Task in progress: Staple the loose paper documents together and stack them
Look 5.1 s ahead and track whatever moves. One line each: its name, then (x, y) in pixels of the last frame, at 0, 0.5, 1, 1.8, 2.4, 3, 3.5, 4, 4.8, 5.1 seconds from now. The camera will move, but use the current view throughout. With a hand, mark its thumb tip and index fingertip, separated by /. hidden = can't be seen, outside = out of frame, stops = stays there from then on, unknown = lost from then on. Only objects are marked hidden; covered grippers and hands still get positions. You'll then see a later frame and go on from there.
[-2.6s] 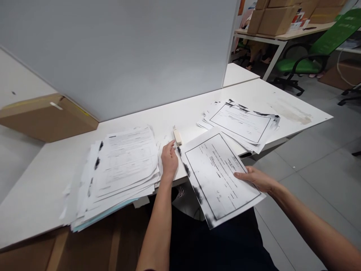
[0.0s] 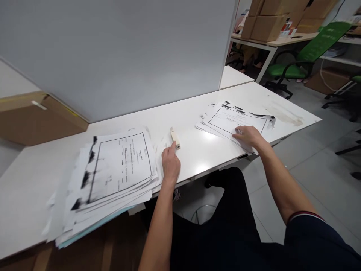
paper set with printed border: (236, 122) (240, 124) (241, 123) (214, 152) (210, 152) (197, 124) (187, 135) (201, 142) (221, 171) (223, 185)
left hand: (173, 154)/(175, 141) (174, 153)/(175, 142) (173, 153)/(174, 143) (196, 153)/(196, 151) (192, 153)/(191, 152) (167, 151)/(165, 147) (162, 145)/(162, 145) (166, 154)/(147, 144) (171, 155)/(171, 162) (177, 154)/(174, 164)
right hand: (233, 134)/(235, 131) (230, 142)/(235, 140) (237, 133)/(237, 138) (214, 153)/(217, 162) (198, 169)/(200, 169) (219, 127)/(215, 125) (213, 137)/(210, 137) (236, 128)/(236, 132) (239, 155)/(245, 160) (241, 174)/(240, 179)

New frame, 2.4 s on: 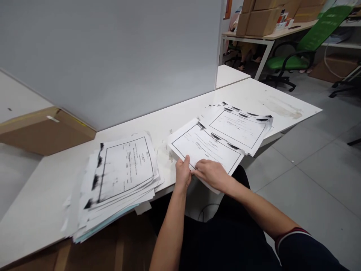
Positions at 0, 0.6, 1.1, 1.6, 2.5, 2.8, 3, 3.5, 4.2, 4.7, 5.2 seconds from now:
paper set with printed border: (206, 151) (188, 125) (181, 136) (191, 142) (217, 169) (220, 182) (218, 179) (216, 171) (218, 149) (111, 160) (125, 168)
left hand: (188, 153)/(189, 152) (163, 152)/(161, 149) (158, 147)/(159, 147) (164, 155)/(146, 148) (169, 156)/(170, 162) (175, 155)/(173, 165) (172, 152)/(173, 152) (171, 153)/(172, 143) (172, 154)/(170, 144) (176, 153)/(172, 146) (175, 155)/(173, 148)
right hand: (195, 167)/(198, 167) (210, 127)/(207, 125) (207, 136)/(204, 136) (222, 127)/(224, 130) (232, 152)/(240, 156) (237, 170)/(237, 175) (236, 168)/(235, 172) (232, 162)/(234, 168) (238, 149)/(236, 151) (139, 151)/(142, 156) (135, 155)/(151, 160)

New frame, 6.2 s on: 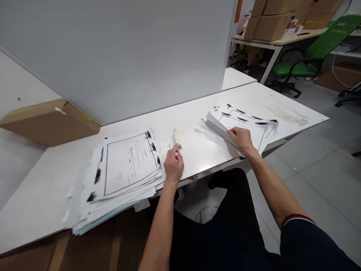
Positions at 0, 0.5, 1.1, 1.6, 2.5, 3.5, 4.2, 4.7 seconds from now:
paper set with printed border: (240, 128) (218, 146) (217, 153) (200, 148) (188, 129) (202, 141) (217, 160) (222, 175)
left hand: (178, 152)/(177, 144) (198, 149)/(199, 147) (184, 150)/(190, 146) (179, 149)/(179, 147) (159, 143)/(162, 139) (172, 154)/(165, 157) (175, 152)/(175, 152) (172, 154)/(173, 146)
right hand: (228, 131)/(228, 135) (210, 148)/(214, 156) (199, 166)/(201, 169) (214, 127)/(214, 122) (212, 125)/(211, 121) (235, 125)/(232, 127) (239, 153)/(243, 155) (241, 174)/(240, 178)

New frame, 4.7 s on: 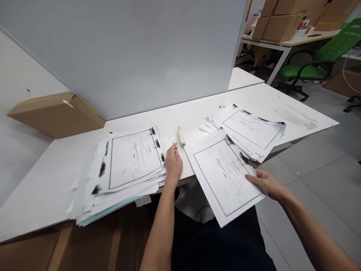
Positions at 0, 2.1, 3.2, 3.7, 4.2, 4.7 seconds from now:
paper set with printed border: (226, 175) (129, 162) stops
paper set with printed border: (252, 128) (252, 128) (244, 128) (213, 153) (213, 157) (190, 120)
left hand: (176, 152)/(176, 143) (182, 152)/(181, 144) (180, 152)/(180, 142) (173, 149)/(183, 148) (182, 160)/(180, 154) (159, 145)/(155, 138)
right hand: (245, 175)/(243, 179) (145, 148)/(162, 154) (235, 133)/(235, 136) (213, 169)/(214, 174) (215, 139)/(218, 124) (219, 124)/(221, 125)

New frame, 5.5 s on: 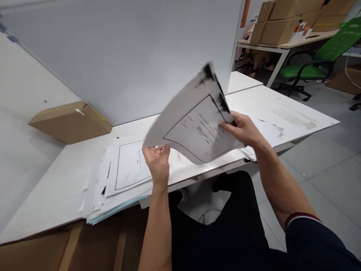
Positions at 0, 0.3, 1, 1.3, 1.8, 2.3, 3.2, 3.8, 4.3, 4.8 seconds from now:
paper set with printed border: (195, 124) (206, 134) (205, 148) (204, 149) (219, 167) (224, 181) (220, 175) (226, 168) (140, 149) hidden
left hand: (170, 146)/(154, 139) (177, 153)/(155, 138) (183, 155)/(182, 153) (181, 155)/(181, 157) (189, 162)/(192, 163) (191, 165)/(188, 177) (181, 154)/(182, 144) (179, 156)/(179, 146) unknown
right hand: (220, 126)/(221, 125) (227, 122)/(228, 125) (216, 135)/(218, 137) (217, 133)/(219, 137) (227, 148)/(235, 152) (232, 161)/(236, 165) (229, 158)/(235, 162) (237, 155)/(239, 157) (169, 136)/(170, 139) unknown

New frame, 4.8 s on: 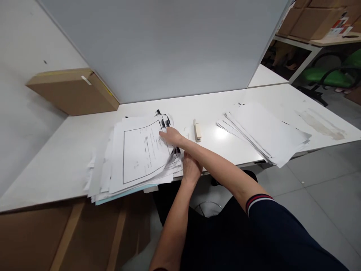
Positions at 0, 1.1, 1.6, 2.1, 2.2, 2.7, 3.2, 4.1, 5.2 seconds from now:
paper set with borderless text: (268, 133) (272, 125) (243, 124) (238, 130) (232, 131) (226, 119) (231, 119) (229, 133) (242, 178)
left hand: (200, 156)/(200, 146) (200, 153)/(201, 148) (214, 146)/(205, 137) (202, 142)/(202, 139) (203, 141)/(200, 135) (200, 135)/(188, 123) (195, 135)/(193, 135) (199, 148)/(179, 134) (199, 152)/(193, 141)

